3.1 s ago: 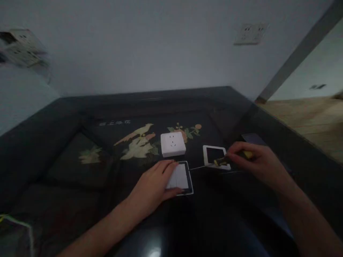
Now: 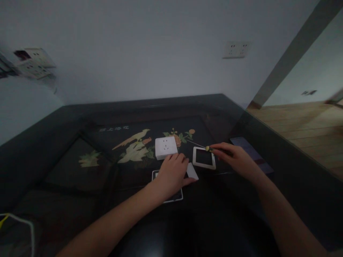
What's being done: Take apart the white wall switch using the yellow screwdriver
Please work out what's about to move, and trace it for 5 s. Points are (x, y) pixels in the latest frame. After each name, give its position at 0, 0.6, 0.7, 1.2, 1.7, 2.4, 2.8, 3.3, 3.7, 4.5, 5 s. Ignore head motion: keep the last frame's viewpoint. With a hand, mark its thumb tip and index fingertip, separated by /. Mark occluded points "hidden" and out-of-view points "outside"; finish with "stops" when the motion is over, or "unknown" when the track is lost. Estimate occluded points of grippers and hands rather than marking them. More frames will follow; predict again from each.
yellow and black screwdriver: (213, 149) (200, 171) (199, 172) (199, 169) (199, 167) (213, 146) (208, 149) (211, 144) (201, 152) (204, 166) (194, 167)
white wall switch base with black interior: (168, 188) (169, 185) (170, 184) (173, 183) (171, 186) (165, 191) (165, 191) (165, 185) (166, 186) (169, 189) (170, 189)
white rectangular rocker cover: (162, 182) (161, 184) (164, 182) (166, 182) (164, 185) (182, 171) (182, 166) (179, 166) stops
left hand: (193, 179)/(187, 163) (164, 196)/(167, 173) (166, 193)/(168, 171) (166, 196)/(168, 170) (163, 198)/(167, 174) (184, 175)/(181, 165) (182, 171)/(184, 161) (164, 178)/(168, 164) (168, 207)/(164, 166) (164, 211)/(166, 169) (167, 210)/(166, 171)
right hand: (213, 151)/(208, 150) (198, 166)/(200, 172) (198, 167)/(199, 173) (198, 163)/(200, 168) (198, 159)/(199, 165) (219, 140)/(217, 146) (214, 143)/(212, 148) (213, 146)/(215, 141) (204, 159)/(207, 151) (209, 156)/(214, 153) (188, 164)/(192, 162)

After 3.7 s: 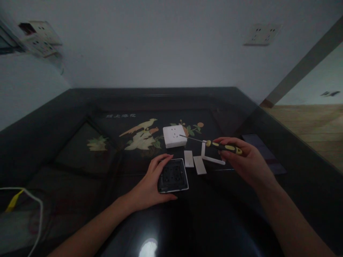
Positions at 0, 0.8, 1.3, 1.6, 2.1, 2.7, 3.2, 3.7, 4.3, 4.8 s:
yellow and black screwdriver: (215, 145) (219, 160) (212, 160) (196, 156) (196, 158) (197, 153) (195, 157) (192, 157) (191, 159) (194, 154)
left hand: (176, 196)/(174, 156) (172, 199)/(175, 160) (174, 198)/(175, 161) (174, 199)/(175, 161) (174, 197)/(176, 163) (174, 197)/(176, 162) (174, 197)/(176, 163) (175, 199)/(176, 162) (175, 197)/(173, 158) (172, 181)/(173, 160)
right hand: (219, 153)/(222, 145) (227, 150)/(232, 148) (205, 156)/(209, 154) (190, 150)/(191, 152) (194, 156)/(177, 145) (192, 152)/(186, 142) (185, 157)/(185, 148) (189, 165)/(181, 150) (192, 165)/(182, 154) (193, 157)/(182, 145)

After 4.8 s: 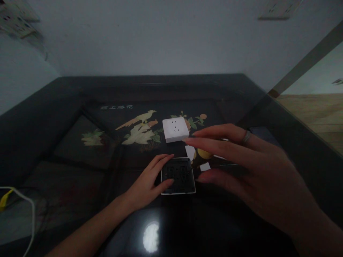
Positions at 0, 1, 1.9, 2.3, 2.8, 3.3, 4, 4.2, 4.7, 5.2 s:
yellow and black screwdriver: (202, 156) (201, 157) (198, 160) (200, 156) (198, 164) (199, 162) (202, 156) (201, 164) (198, 162) (200, 157)
left hand: (173, 179)/(174, 156) (174, 188)/(175, 158) stops
right hand: (201, 159)/(186, 144) (192, 158)/(188, 143) (191, 160)/(181, 147) (199, 157)/(184, 144) (194, 164)/(185, 160) (194, 164)/(187, 156) (205, 161)/(183, 148) (194, 163)/(190, 158) (192, 161)/(184, 155) (193, 158)/(182, 147)

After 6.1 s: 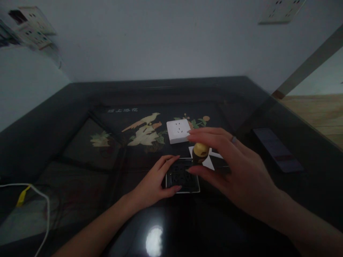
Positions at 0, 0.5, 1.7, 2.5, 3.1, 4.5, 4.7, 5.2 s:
yellow and black screwdriver: (200, 153) (208, 153) (206, 149) (203, 149) (196, 145) (162, 138) (163, 140) (163, 146)
white wall switch base with black interior: (182, 176) (182, 175) (182, 175) (182, 175) (186, 182) (184, 173) stops
left hand: (179, 186)/(180, 157) (179, 186)/(180, 158) (179, 186)/(181, 157) (179, 185)/(180, 158) (181, 158)/(186, 137) (168, 143)/(168, 129) (171, 145)/(170, 129) (161, 152)/(175, 134)
right hand: (193, 159)/(187, 142) (197, 157)/(193, 147) (209, 152)/(189, 136) (201, 151)/(187, 137) (197, 157)/(199, 122) (186, 189)/(178, 158) (185, 190)/(178, 158) (183, 187)/(175, 157)

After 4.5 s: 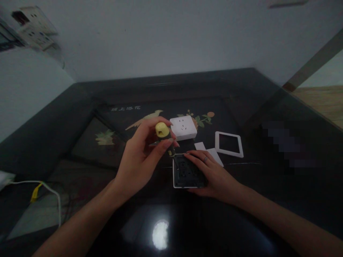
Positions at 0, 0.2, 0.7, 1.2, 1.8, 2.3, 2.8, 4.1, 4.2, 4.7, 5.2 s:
yellow and black screwdriver: (166, 136) (167, 138) (167, 144) (166, 141) (173, 145) (170, 145) (175, 155) (172, 154) (169, 152) (165, 145) (167, 144)
left hand: (172, 141)/(171, 126) (174, 143)/(173, 126) (165, 150)/(179, 132) (168, 148)/(184, 126) (174, 151)/(189, 132) (179, 149)/(185, 134) (188, 163)/(190, 145) (172, 160)/(197, 137) (169, 159)/(192, 133) (165, 154)/(184, 118) (164, 155)/(183, 115)

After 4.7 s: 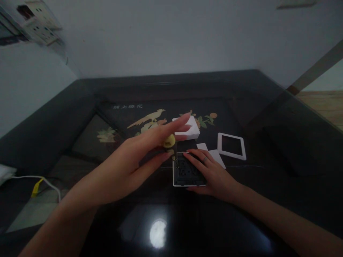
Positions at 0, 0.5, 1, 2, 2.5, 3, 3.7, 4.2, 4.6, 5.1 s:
yellow and black screwdriver: (170, 144) (172, 144) (172, 139) (174, 140) (172, 146) (170, 146) (173, 144) (174, 143) (179, 145) (180, 143)
left hand: (169, 153)/(190, 117) (168, 155)/(190, 114) (172, 148)/(189, 118) (171, 150)/(188, 120) (167, 153)/(189, 124) (167, 153)/(192, 123) (174, 152)/(186, 129) (179, 152)/(193, 135) (177, 156)/(195, 131) (179, 155)/(193, 132)

